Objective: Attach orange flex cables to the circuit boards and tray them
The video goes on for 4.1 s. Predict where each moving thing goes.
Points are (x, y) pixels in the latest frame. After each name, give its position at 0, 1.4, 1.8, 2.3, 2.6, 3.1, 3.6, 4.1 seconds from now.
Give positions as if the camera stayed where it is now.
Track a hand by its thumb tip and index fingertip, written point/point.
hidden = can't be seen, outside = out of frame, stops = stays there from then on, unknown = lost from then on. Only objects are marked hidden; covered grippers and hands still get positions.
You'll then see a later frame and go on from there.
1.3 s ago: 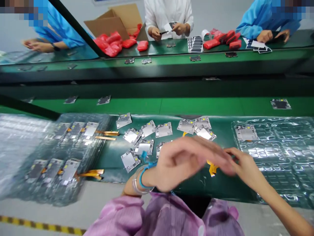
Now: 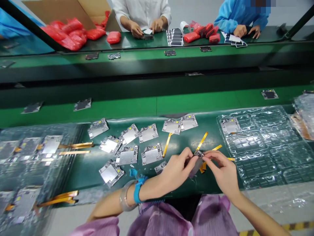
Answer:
circuit board with silver shield: (196, 164) (178, 164) (189, 165) (191, 168) stops
orange flex cable: (230, 159) (214, 164) (210, 146) (218, 180) (219, 181) (219, 183) stops
left hand: (195, 157)/(190, 163) (182, 160)/(180, 156) (199, 164)/(192, 165) (201, 171)/(192, 172) stops
right hand: (205, 157)/(205, 159) (204, 151)/(201, 152) (213, 148)/(212, 150) (204, 168)/(205, 173) (204, 169)/(205, 174) stops

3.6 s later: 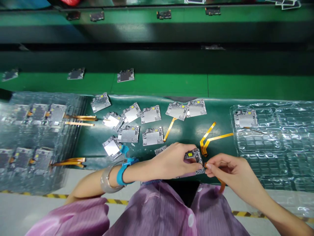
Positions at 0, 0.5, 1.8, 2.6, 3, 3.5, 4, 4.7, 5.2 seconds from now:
circuit board with silver shield: (192, 162) (193, 163) (196, 159) (223, 161) (234, 168) (264, 121) (262, 120) (261, 119) (264, 119)
circuit board with silver shield: (126, 75) (126, 75) (126, 75) (126, 75) (126, 75) (126, 75) (126, 75) (126, 75) (197, 72)
orange flex cable: (222, 182) (222, 183) (223, 184) (241, 190) (252, 194) (265, 143) (266, 131) (268, 131) (273, 136)
left hand: (202, 167)/(192, 166) (202, 167)/(192, 165) (202, 165)/(199, 164) (232, 163)/(229, 167) (240, 159)/(236, 153) (207, 125)/(206, 127) (190, 108)/(188, 111) (191, 107)/(190, 110) (199, 82)/(195, 70)
right hand: (206, 165)/(207, 170) (206, 166)/(206, 171) (207, 163)/(205, 167) (239, 169)/(233, 169) (253, 170)/(246, 172) (278, 119)/(276, 125) (277, 121)/(275, 123) (277, 120)/(272, 122) (274, 121)/(268, 119)

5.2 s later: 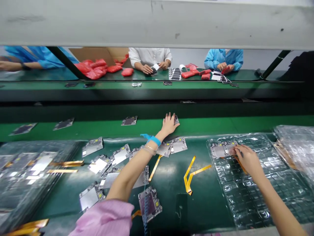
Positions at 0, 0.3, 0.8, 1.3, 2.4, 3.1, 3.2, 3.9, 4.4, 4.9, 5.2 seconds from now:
circuit board with silver shield: (175, 120) (175, 120) (166, 190) (166, 193) (152, 195) (155, 195) (156, 195) (157, 198) (159, 195) (160, 198) (162, 199)
orange flex cable: (198, 172) (198, 172) (198, 172) (198, 172) (199, 176) (185, 197) (186, 198) (189, 203) (188, 199) (189, 203) (190, 204)
left hand: (179, 124)/(175, 117) (180, 125)/(177, 120) (181, 200)/(170, 199) (177, 206)/(169, 206) (168, 191)/(164, 193) (171, 201)/(170, 197) (171, 204)/(171, 199) (171, 208)/(171, 203) (172, 205)/(173, 200) (172, 209)/(172, 205) (175, 208)/(175, 205)
right hand: (237, 150)/(234, 149) (255, 153)/(253, 148) (189, 195)/(188, 195) (184, 200)/(185, 205) (190, 183)/(188, 185) (177, 199)/(179, 205) (176, 199)/(179, 207) (176, 205)/(179, 211) (178, 201)/(182, 208) (177, 207)/(180, 213) (178, 208)/(180, 215)

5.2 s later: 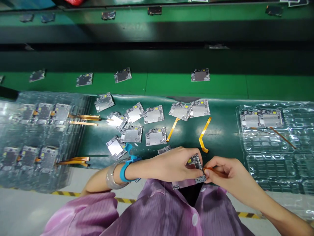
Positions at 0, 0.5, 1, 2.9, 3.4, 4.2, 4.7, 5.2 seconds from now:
circuit board with silver shield: (191, 170) (193, 174) (208, 167) (256, 142) stops
circuit board with silver shield: (123, 75) (123, 75) (123, 75) (123, 75) (123, 75) (177, 76) (206, 186) (191, 172)
orange flex cable: (217, 172) (220, 173) hidden hidden hidden hidden (269, 164) (269, 164)
orange flex cable: (202, 134) (202, 134) (202, 134) (202, 134) (214, 138) (212, 148) (234, 176) (218, 182)
circuit board with orange cable attached: (180, 111) (180, 111) (180, 111) (180, 111) (180, 115) (175, 117) stops
left hand: (203, 176)/(201, 171) (205, 173)/(204, 175) (214, 168)/(212, 172) (191, 128)/(187, 126) (185, 119)/(184, 108) (183, 80)/(175, 69) (210, 170)/(197, 171) (200, 164)/(191, 167)
right hand: (204, 174)/(205, 178) (207, 171)/(204, 176) (221, 176)/(214, 170) (250, 165)/(245, 157) (210, 144)/(210, 147) (219, 149)/(217, 149) (217, 173)/(217, 169) (207, 179)/(208, 172)

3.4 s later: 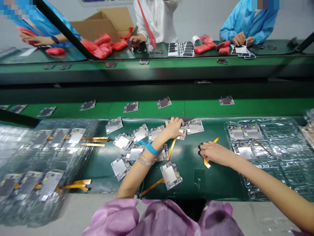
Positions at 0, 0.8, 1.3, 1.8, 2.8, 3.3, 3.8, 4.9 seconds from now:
circuit board with silver shield: (164, 102) (175, 104) (203, 177) (191, 172) (190, 172) (189, 175) (190, 175) (237, 193)
orange flex cable: (209, 150) (207, 157) (224, 173) (213, 182) (212, 168) (210, 171) (212, 176) hidden
left hand: (183, 136)/(182, 126) (179, 105)/(174, 98) (206, 172)/(196, 175) (198, 170)/(191, 174) (200, 174)/(193, 177) (200, 177)/(192, 179) (201, 182)/(198, 185) (216, 190)/(220, 179)
right hand: (206, 156)/(206, 159) (212, 157)/(211, 158) (211, 173)/(212, 172) (205, 183)/(206, 179) (205, 170)/(206, 171) (203, 175)/(205, 176) (202, 182)/(204, 183) (243, 193)/(248, 212)

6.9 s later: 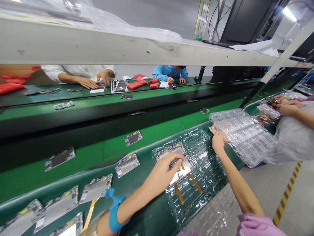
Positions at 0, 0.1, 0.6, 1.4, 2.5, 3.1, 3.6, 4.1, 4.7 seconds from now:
clear bag of orange flex cables: (214, 130) (214, 129) (201, 147) (138, 208) (117, 235) (117, 218) (143, 203) (135, 203) (133, 204)
left hand: (180, 160)/(185, 161) (190, 152)/(193, 153) (192, 128)/(200, 137) (139, 193)/(143, 202) outside outside/(104, 224) (73, 231)/(113, 200) (96, 213)/(106, 195) (97, 231)/(103, 197)
right hand: (212, 135)/(215, 133) (212, 134)/(215, 132) (200, 161)/(201, 157) (198, 161)/(195, 154) outside (136, 211)/(141, 213) (160, 173)/(159, 171) (157, 180)/(157, 184) (149, 196)/(151, 193)

